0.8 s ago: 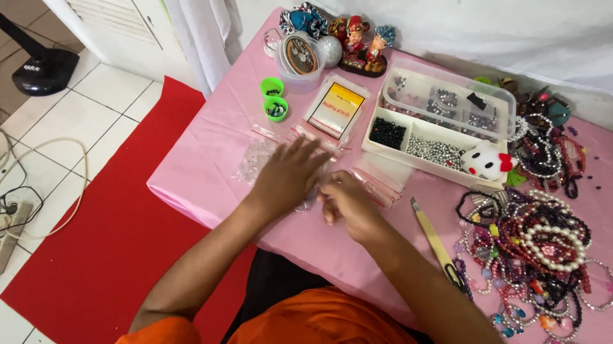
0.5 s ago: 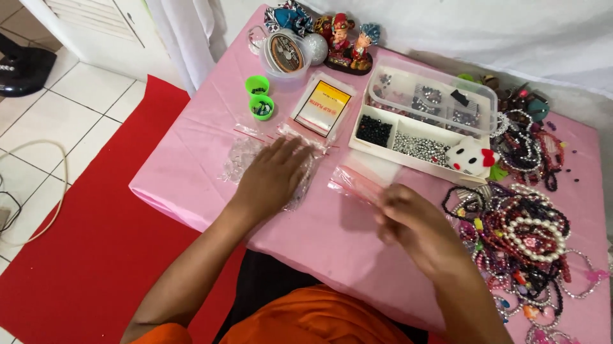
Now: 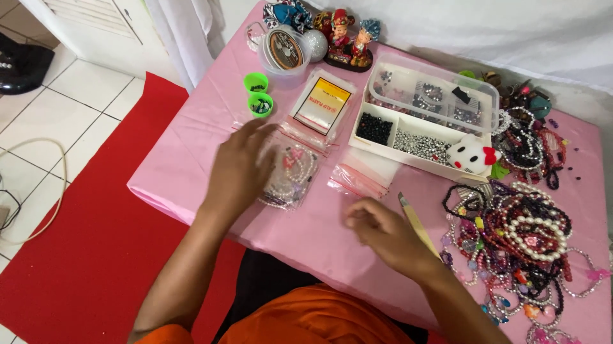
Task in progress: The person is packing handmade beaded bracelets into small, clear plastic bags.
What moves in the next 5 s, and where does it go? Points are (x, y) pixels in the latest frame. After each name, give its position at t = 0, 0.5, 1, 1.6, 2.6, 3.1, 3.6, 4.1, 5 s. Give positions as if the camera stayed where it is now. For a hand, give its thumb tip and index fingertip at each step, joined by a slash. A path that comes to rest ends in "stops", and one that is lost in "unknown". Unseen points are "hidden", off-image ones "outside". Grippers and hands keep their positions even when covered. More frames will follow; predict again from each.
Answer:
clear bag with purple and silver bracelets: (285, 182) (286, 180) (289, 186) (404, 158) (391, 141) (363, 210) (362, 216) stops
clear bag with white pearl bracelet: (291, 172) (289, 172) (292, 177) (434, 164) (440, 165) (467, 173) (429, 170) (398, 159) (390, 175)
clear bag with pink-charm silver bracelet: (292, 168) (293, 168) (295, 172) (455, 160) (464, 161) (485, 167) (458, 170) (441, 156) (452, 166)
left hand: (275, 150)/(279, 125) (274, 184)/(268, 157) (266, 193)/(261, 149) (410, 170)/(413, 140) (391, 133)/(373, 123) (374, 205)/(383, 187) (395, 167)/(406, 144) (387, 151)/(391, 144) (380, 144)/(395, 148)
right hand: (354, 224)/(347, 216) (300, 159)/(301, 175) (292, 181)/(293, 179) (436, 176)/(434, 153) (457, 172)/(447, 157) (477, 176)/(467, 157) (442, 173)/(429, 157) (436, 172)/(434, 158) (446, 178)/(443, 175)

